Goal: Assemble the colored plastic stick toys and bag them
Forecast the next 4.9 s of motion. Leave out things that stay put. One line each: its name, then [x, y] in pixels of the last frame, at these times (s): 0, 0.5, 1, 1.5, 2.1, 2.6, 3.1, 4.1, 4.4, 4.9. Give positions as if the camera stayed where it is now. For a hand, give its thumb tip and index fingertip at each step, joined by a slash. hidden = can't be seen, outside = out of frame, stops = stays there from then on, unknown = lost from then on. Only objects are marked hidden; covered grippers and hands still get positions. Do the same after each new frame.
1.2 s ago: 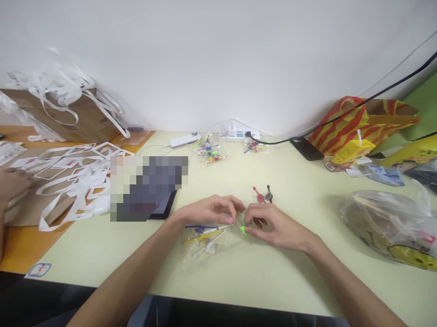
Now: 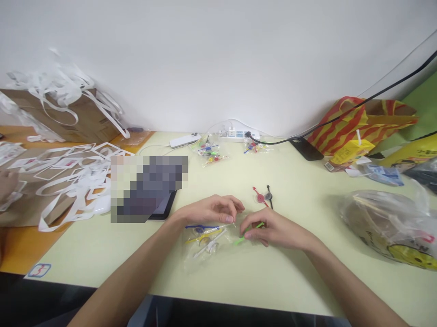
green plastic stick toy: [251, 232] [239, 233] [232, 241] [234, 236] [220, 252] [203, 257] [206, 261] stops
red plastic stick toy: [261, 198] [261, 198] [261, 198] [261, 198] [261, 198] [261, 198] [261, 199] [254, 222] [240, 229] [220, 243]
right hand: [244, 238]/[243, 240] [240, 234]/[241, 237] [240, 240]/[238, 241] [249, 235]/[251, 237] [239, 246]/[239, 250] [224, 255]/[224, 259] [264, 203]/[273, 206] [268, 221]/[267, 228] [254, 225]/[249, 232] [227, 236]/[224, 242]

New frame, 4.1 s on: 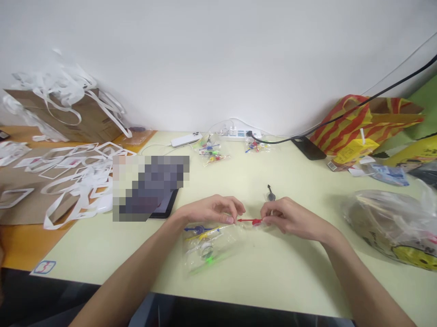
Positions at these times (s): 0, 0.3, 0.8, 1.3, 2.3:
red plastic stick toy: [255, 222] [241, 228] [221, 242] [220, 245] [213, 249]
right hand: [269, 220]/[269, 228] [255, 224]/[250, 232] [228, 235]/[225, 241] [239, 232]/[230, 241] [275, 208]/[287, 211]

